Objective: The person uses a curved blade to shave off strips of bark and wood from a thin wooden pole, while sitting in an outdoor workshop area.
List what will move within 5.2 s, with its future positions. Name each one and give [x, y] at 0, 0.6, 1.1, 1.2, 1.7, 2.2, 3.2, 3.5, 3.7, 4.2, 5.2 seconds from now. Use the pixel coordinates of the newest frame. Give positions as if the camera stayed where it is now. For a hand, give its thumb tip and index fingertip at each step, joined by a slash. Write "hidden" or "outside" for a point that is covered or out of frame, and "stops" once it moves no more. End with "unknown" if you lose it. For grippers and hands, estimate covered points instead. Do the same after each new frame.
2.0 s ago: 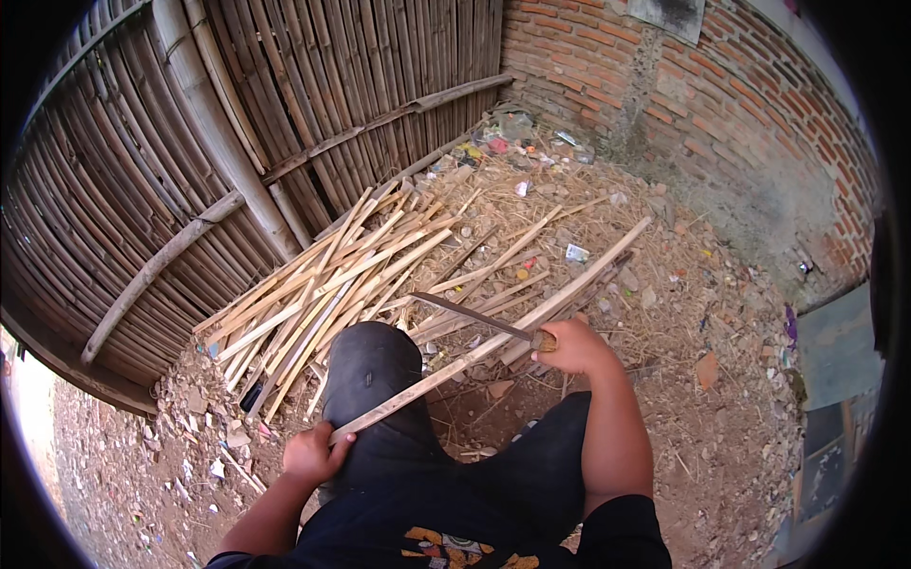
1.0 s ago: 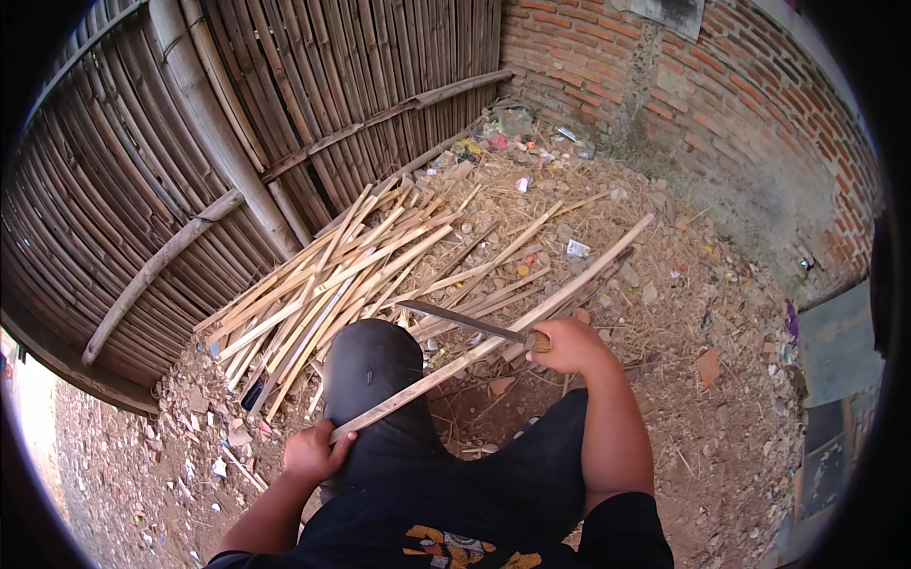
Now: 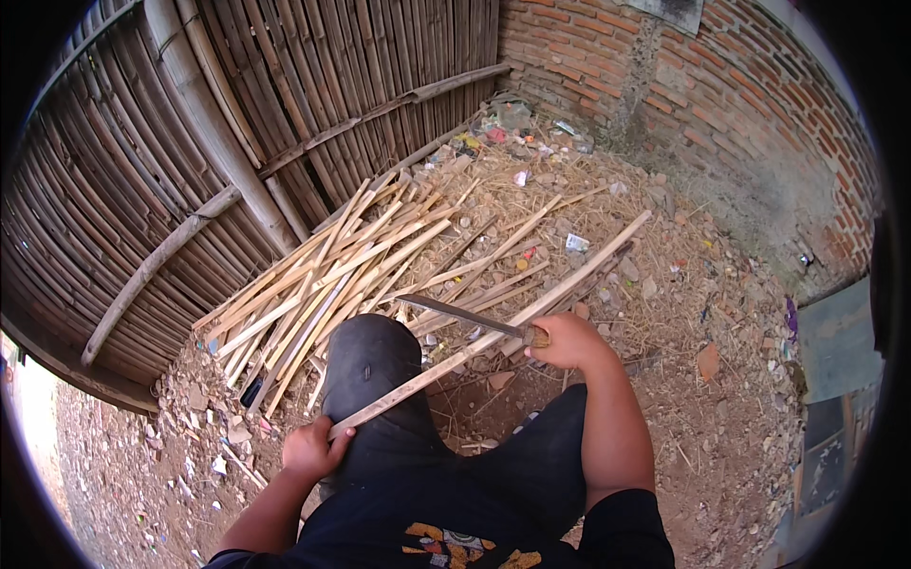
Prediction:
long pale wooden strip: [501, 331] [500, 332] [502, 331] [504, 336] [514, 327] [513, 322] [501, 312] stops
curved machete with wooden handle: [474, 317] [473, 317] [475, 305] [467, 320] [452, 335] [447, 350] [483, 297] [478, 305] [497, 283] [509, 270] [458, 329]
right hand: [529, 356]/[529, 331] [528, 356]/[530, 333] [533, 348]/[531, 324] [532, 353]/[529, 329] [531, 358]/[533, 338] [525, 359]/[532, 343] [531, 341]/[541, 326] [528, 340]/[538, 325] [538, 334]/[547, 317] [543, 330]/[554, 317] [521, 353]/[531, 335]

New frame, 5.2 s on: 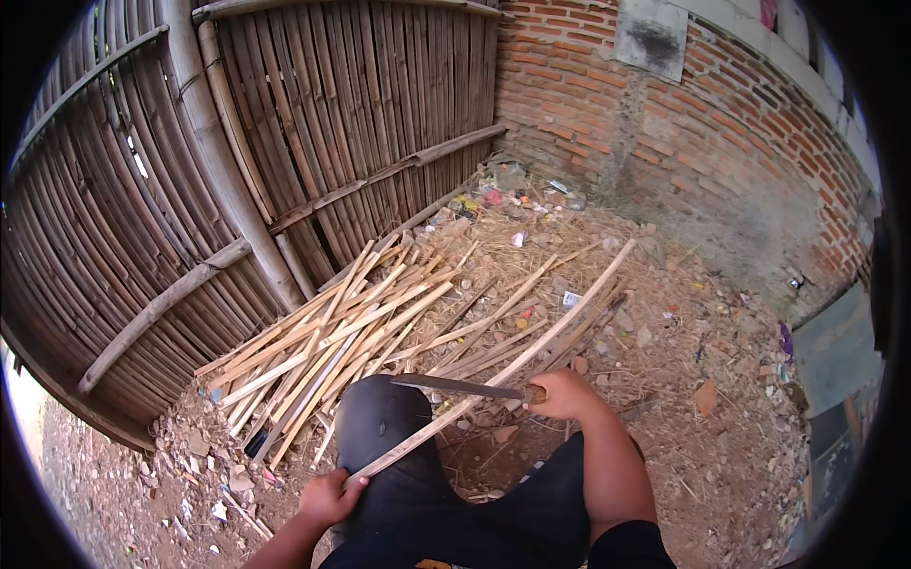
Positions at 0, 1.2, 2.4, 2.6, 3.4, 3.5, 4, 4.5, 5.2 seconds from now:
curved machete with wooden handle: [468, 387] [479, 374] [502, 350] [482, 371] [484, 370] [493, 357] [488, 362] [514, 335] [493, 360]
right hand: [528, 406]/[537, 390] [533, 404]/[538, 388] [544, 396]/[553, 379] [535, 405]/[542, 387] [535, 402]/[542, 385] [542, 397]/[547, 378] [538, 401]/[545, 384] [554, 386]/[561, 370] [540, 401]/[546, 380]

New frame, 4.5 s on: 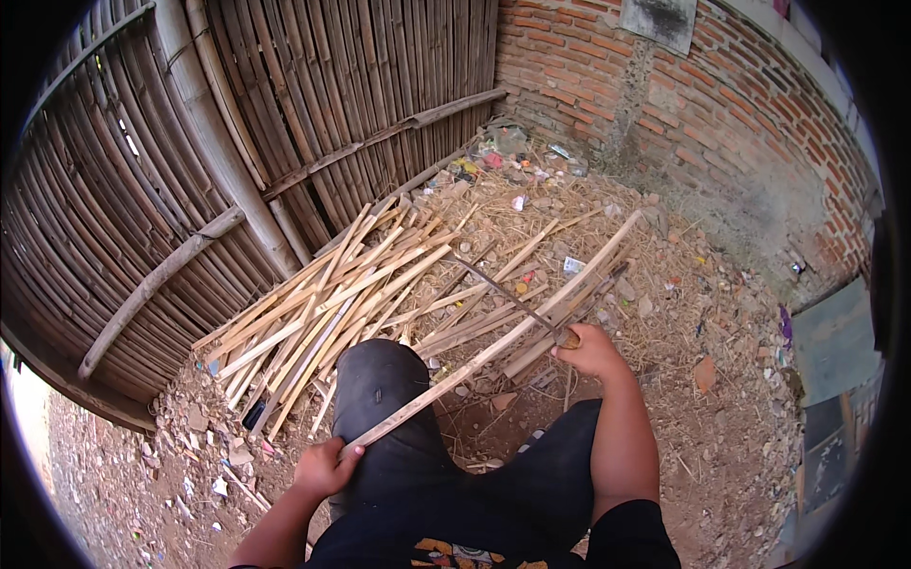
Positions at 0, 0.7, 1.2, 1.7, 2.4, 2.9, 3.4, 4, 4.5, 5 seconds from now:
curved machete with wooden handle: [512, 299] [491, 325] [484, 331] [477, 337] [482, 333] [480, 334] [459, 361] [470, 350] [480, 335] [503, 310]
right hand: [553, 353]/[561, 337] [539, 368]/[545, 347] [536, 370]/[544, 354] [533, 373]/[538, 357] [536, 373]/[540, 353] [536, 373]/[540, 353] [529, 378]/[534, 360] [530, 378]/[533, 356] [534, 372]/[543, 357] [546, 360]/[556, 347]

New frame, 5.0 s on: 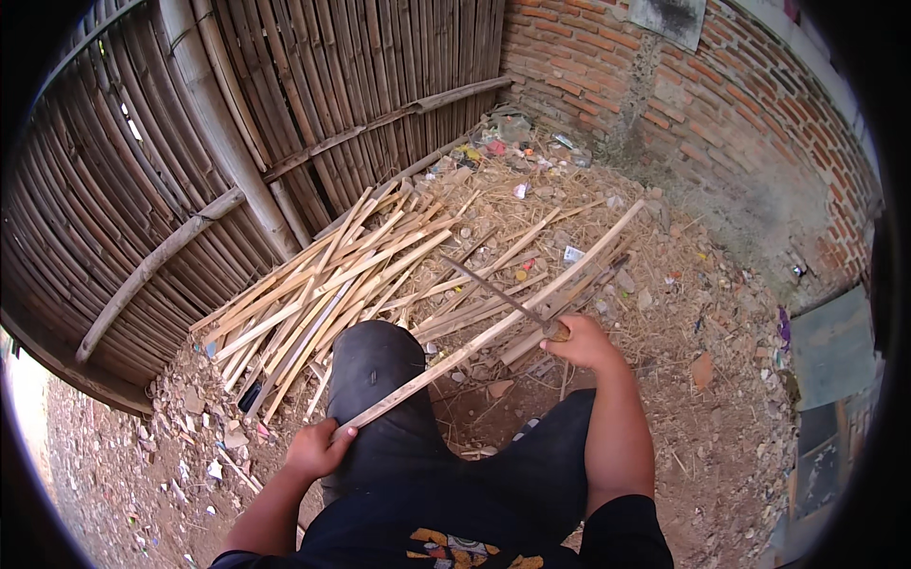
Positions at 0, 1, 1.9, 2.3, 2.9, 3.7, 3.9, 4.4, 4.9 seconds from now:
curved machete with wooden handle: [503, 296] [502, 299] [500, 299] [489, 309] [480, 320] [490, 310] stops

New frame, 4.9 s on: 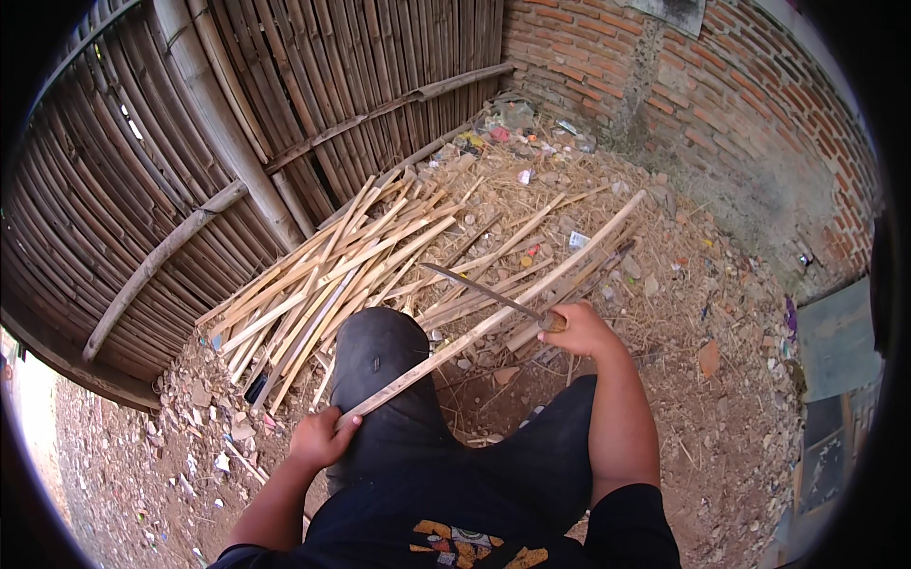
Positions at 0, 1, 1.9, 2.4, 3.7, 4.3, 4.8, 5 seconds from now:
curved machete with wooden handle: [492, 294] [494, 293] [492, 299] [482, 304] [507, 277] [517, 271] [492, 294] [512, 275]
right hand: [541, 340]/[551, 323] [542, 339]/[550, 323] [543, 342]/[550, 324] [535, 347]/[540, 325] [550, 329]/[560, 315] [555, 326]/[566, 314] [541, 339]/[548, 323] [552, 328]/[561, 314]

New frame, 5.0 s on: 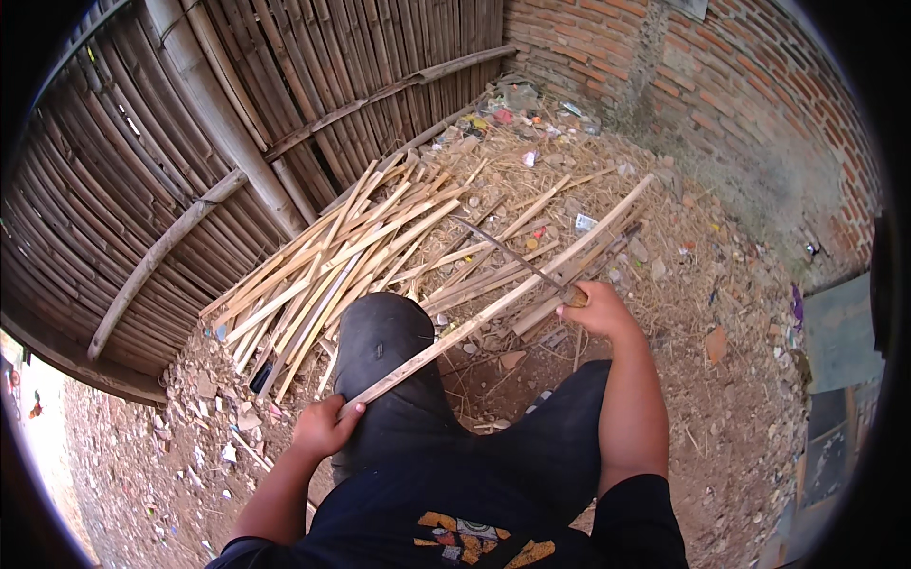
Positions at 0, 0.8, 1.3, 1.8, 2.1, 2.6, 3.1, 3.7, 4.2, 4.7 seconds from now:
curved machete with wooden handle: [517, 257] [522, 252] [515, 257] [488, 283] [520, 252] [494, 277] [519, 254] [522, 253] [496, 278] [506, 269]
right hand: [559, 312]/[568, 298] [560, 309]/[571, 295] [557, 311]/[567, 299] [543, 325]/[551, 304] [560, 309]/[571, 298] [545, 323]/[555, 307] [558, 309]/[567, 293] [560, 308]/[568, 292] [547, 322]/[555, 302] [550, 317]/[560, 297]

